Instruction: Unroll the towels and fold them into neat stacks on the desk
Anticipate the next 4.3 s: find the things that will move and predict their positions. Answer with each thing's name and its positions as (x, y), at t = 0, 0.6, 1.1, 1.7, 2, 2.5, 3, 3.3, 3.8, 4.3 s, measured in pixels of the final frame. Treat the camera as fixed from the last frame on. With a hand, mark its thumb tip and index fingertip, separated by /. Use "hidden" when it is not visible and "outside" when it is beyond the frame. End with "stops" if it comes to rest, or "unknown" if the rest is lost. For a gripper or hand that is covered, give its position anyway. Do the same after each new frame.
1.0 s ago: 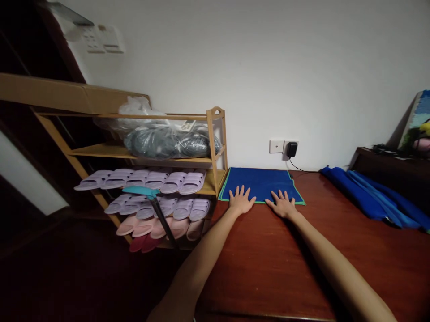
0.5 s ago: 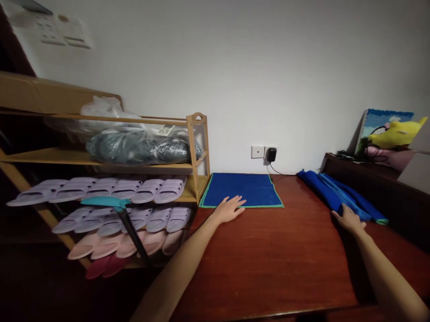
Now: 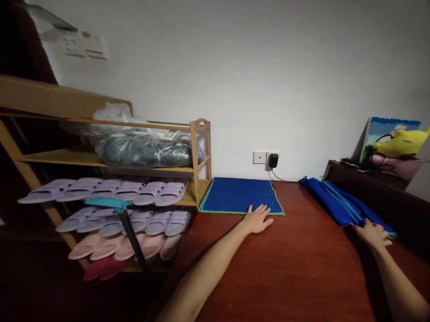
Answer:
light blue towel: (347, 203) (354, 199) (305, 269) (302, 311) (298, 313) (291, 314) (305, 310) (307, 302) (304, 303) (285, 306)
left hand: (271, 220)/(270, 210) (271, 220)/(273, 214) (273, 226)/(274, 225) (275, 247)/(276, 234) (267, 251)/(275, 228) (262, 265)/(264, 255) (267, 297)/(272, 268) (267, 296)/(274, 278) (249, 302)/(262, 286) (238, 276)/(240, 263)
right hand: (354, 222)/(364, 221) (374, 207)/(381, 203) (319, 292)/(313, 288) outside outside (307, 308)/(301, 284) (334, 279)/(324, 265) (287, 285)/(292, 287) (323, 259)/(328, 261) (320, 249)/(319, 240)

